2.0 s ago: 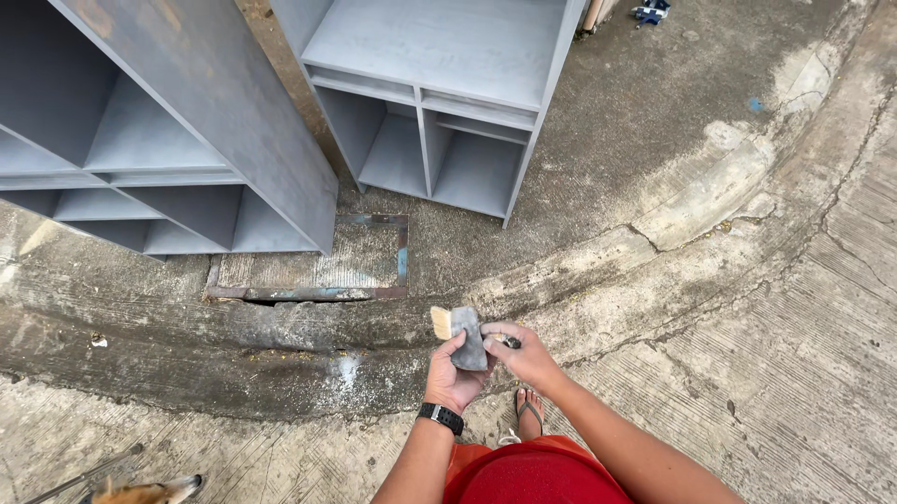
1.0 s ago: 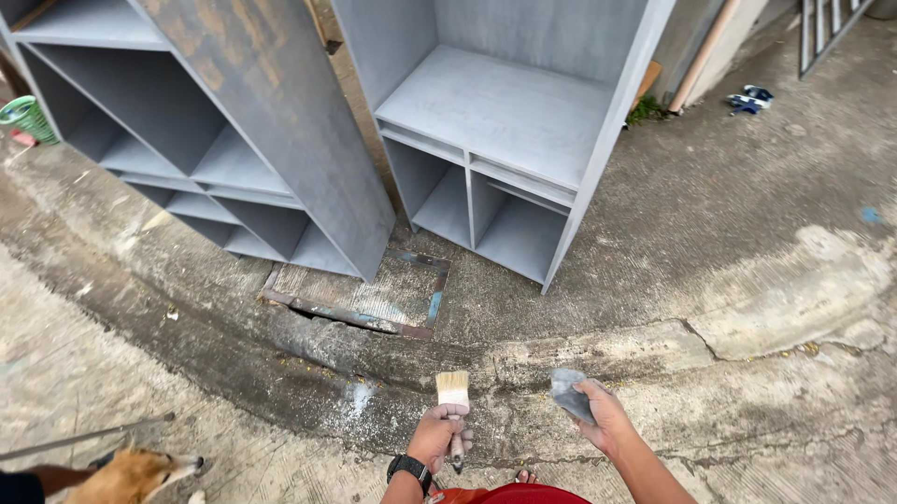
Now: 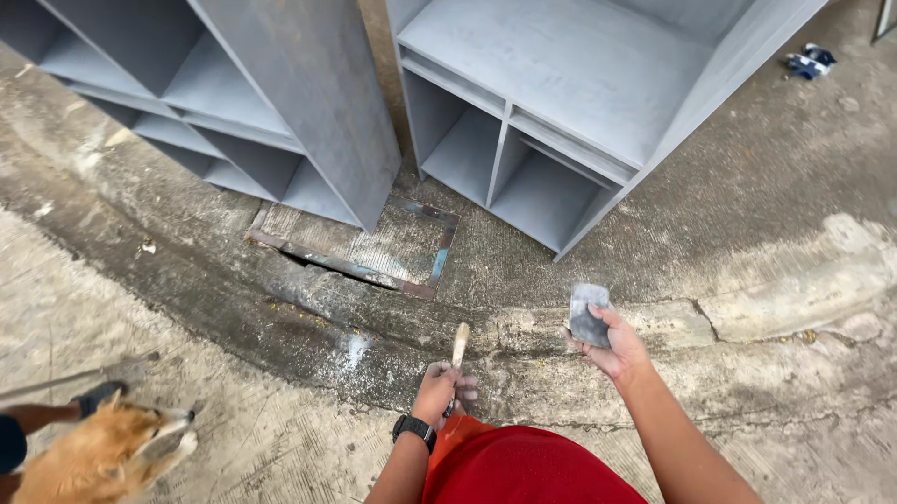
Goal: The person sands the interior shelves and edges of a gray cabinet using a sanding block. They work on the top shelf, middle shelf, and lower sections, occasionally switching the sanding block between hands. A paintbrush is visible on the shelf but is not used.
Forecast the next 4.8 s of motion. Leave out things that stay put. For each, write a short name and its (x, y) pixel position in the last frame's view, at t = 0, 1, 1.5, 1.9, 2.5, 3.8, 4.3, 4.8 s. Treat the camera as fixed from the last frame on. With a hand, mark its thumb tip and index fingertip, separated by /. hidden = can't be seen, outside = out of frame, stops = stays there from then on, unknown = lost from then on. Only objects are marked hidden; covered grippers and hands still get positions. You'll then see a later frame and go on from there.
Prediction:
white paintbrush with tan bristles: (458, 357) (462, 304) (493, 279) (477, 276) (475, 279) (485, 277) stops
gray sanding pad: (589, 315) (545, 265) (532, 230) (509, 219) (506, 192) (505, 161) (513, 147) (512, 148)
left hand: (457, 367)/(454, 372) (462, 314)/(460, 315) (494, 286)/(491, 289) (479, 285)/(475, 283) (473, 288)/(470, 281) (484, 285)/(479, 278) stops
right hand: (587, 311)/(589, 298) (551, 250)/(542, 251) (536, 218)/(540, 219) (514, 209)/(509, 211) (505, 198)/(506, 187) (501, 175)/(495, 162) (505, 161)/(501, 148) (505, 163)/(498, 150)

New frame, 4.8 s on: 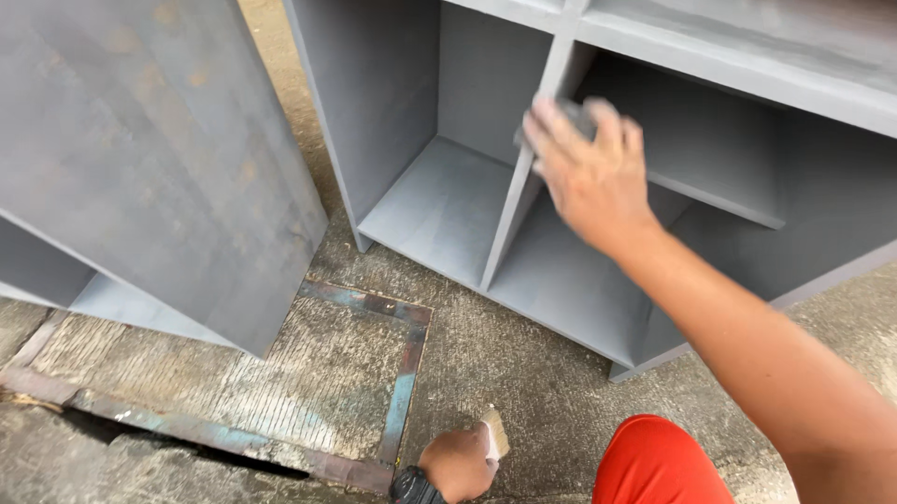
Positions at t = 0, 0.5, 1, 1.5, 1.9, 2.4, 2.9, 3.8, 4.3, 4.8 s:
gray sanding pad: (558, 125) (531, 212) (550, 172) (539, 177) (571, 98) (553, 115) (551, 66) (553, 52) (530, 197) (520, 233)
right hand: (537, 168)/(524, 132) (530, 231)/(508, 208) (542, 205)/(523, 183) (548, 192)/(516, 172) (561, 154)/(531, 121) (538, 146)/(536, 92) (522, 111)/(546, 35) (517, 89)/(547, 16) (522, 213)/(514, 176) (522, 256)/(500, 226)

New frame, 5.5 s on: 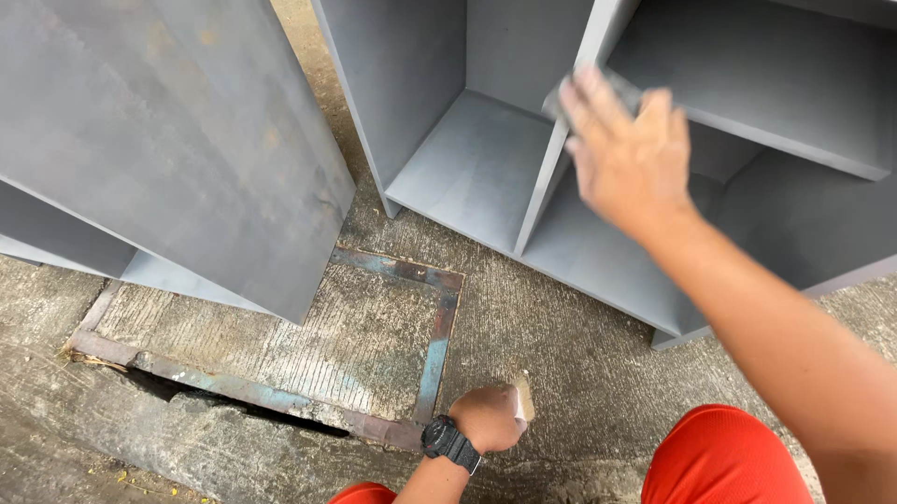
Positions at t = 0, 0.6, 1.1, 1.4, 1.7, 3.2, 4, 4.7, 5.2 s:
gray sanding pad: (591, 98) (553, 206) (536, 237) (535, 288) (543, 229) (563, 185) (571, 178) (616, 45) (604, 61)
left hand: (523, 421)/(507, 401) (519, 418)/(510, 411) (526, 425)/(513, 404) (530, 423)/(514, 398) (537, 425)/(522, 394) (532, 425)/(516, 401) (532, 417)/(520, 397) (539, 422)/(523, 391) (526, 428)/(517, 410)
right hand: (573, 151)/(562, 103) (560, 227)/(529, 199) (562, 257)/(522, 235) (544, 320)/(518, 286) (538, 255)/(527, 217) (580, 222)/(538, 191) (584, 206)/(543, 179) (616, 94)/(589, 38) (605, 112)/(578, 57)

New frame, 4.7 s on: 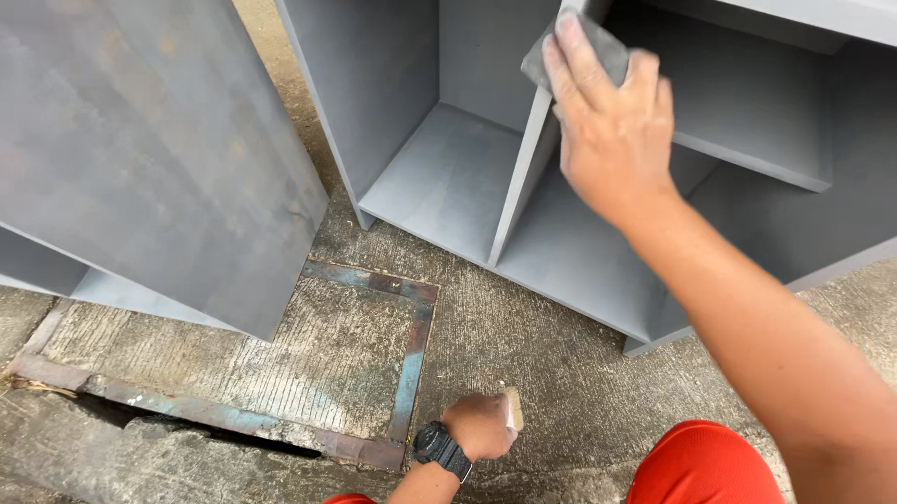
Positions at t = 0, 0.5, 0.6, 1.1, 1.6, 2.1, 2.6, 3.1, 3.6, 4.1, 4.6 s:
white paintbrush with tan bristles: (510, 412) (505, 418) (506, 418) (510, 416) (512, 411) (516, 414) (525, 423) (514, 408) (535, 429) (538, 429) (514, 418)
gray sanding pad: (575, 59) (564, 75) (539, 155) (531, 194) (511, 248) (516, 244) (510, 256) (493, 259) (495, 262) (505, 265) (507, 259)
left hand: (514, 432)/(498, 401) (502, 439)/(492, 420) (505, 439)/(492, 416) (510, 439)/(496, 416) (511, 434)/(497, 414) (514, 435)/(505, 410) (520, 444)/(510, 421) (509, 438)/(519, 433) (533, 464)/(535, 463) (542, 463)/(546, 466) (510, 446)/(509, 459)
right hand: (576, 106)/(548, 52) (567, 123)/(539, 70) (551, 183)/(515, 147) (543, 225)/(508, 200) (525, 269)/(494, 248) (531, 266)/(498, 243) (523, 274)/(494, 253) (515, 279)/(483, 259) (511, 288)/(482, 265) (516, 290)/(491, 268) (518, 283)/(493, 265)

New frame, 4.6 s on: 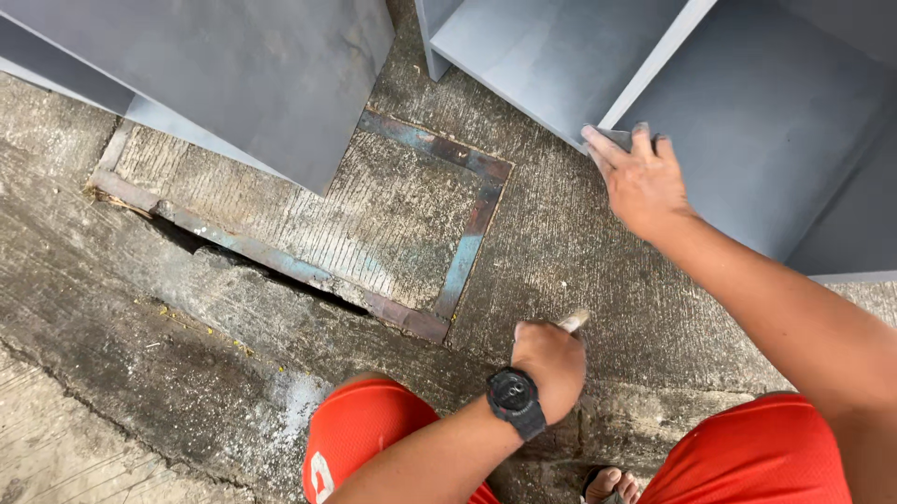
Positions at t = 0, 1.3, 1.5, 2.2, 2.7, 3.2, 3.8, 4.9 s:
white paintbrush with tan bristles: (569, 325) (513, 333) stops
gray sanding pad: (608, 140) (612, 132) (610, 147) (614, 148) (600, 162) (591, 162) stops
left hand: (558, 353)/(555, 364) (493, 320)/(480, 288) (492, 319)/(477, 280) (503, 332)/(474, 288) (503, 323)/(473, 288) (503, 338)/(470, 294) (443, 363)/(449, 360) (409, 396)/(390, 366)
right hand: (614, 174)/(586, 145) (627, 178)/(601, 147) (622, 182)/(595, 152) (634, 185)/(603, 157) (612, 199)/(589, 170) (599, 193)/(576, 168) (602, 200)/(569, 169) (576, 181)/(563, 164)

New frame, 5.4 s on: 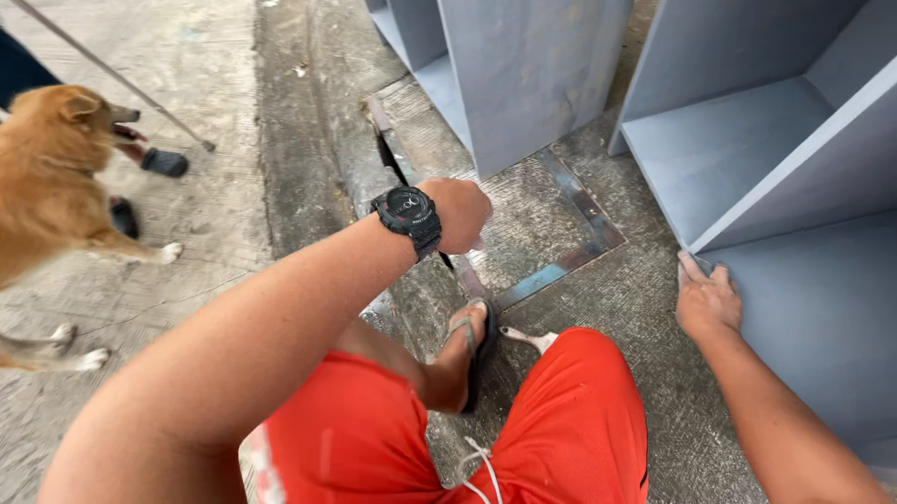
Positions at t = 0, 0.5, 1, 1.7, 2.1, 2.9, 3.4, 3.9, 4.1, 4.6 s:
gray sanding pad: (698, 266) (704, 273) (715, 284) (721, 283) (698, 284) (690, 250) (692, 265) (692, 255) (681, 240) (692, 264)
left hand: (485, 250)/(470, 227) (565, 229)/(537, 221) (595, 272)/(585, 261) (724, 272)/(701, 292) (710, 275)/(705, 281) (715, 277)/(673, 249) (708, 281)/(684, 261) (706, 280)/(679, 253) (702, 270)/(676, 245) (706, 286)/(682, 255)
right hand: (690, 286)/(678, 263) (699, 288)/(691, 266) (709, 294)/(745, 266) (715, 300)/(748, 278) (749, 305)/(766, 291) (770, 310)/(790, 304) (772, 311)/(793, 303) (770, 313)/(792, 304) stops

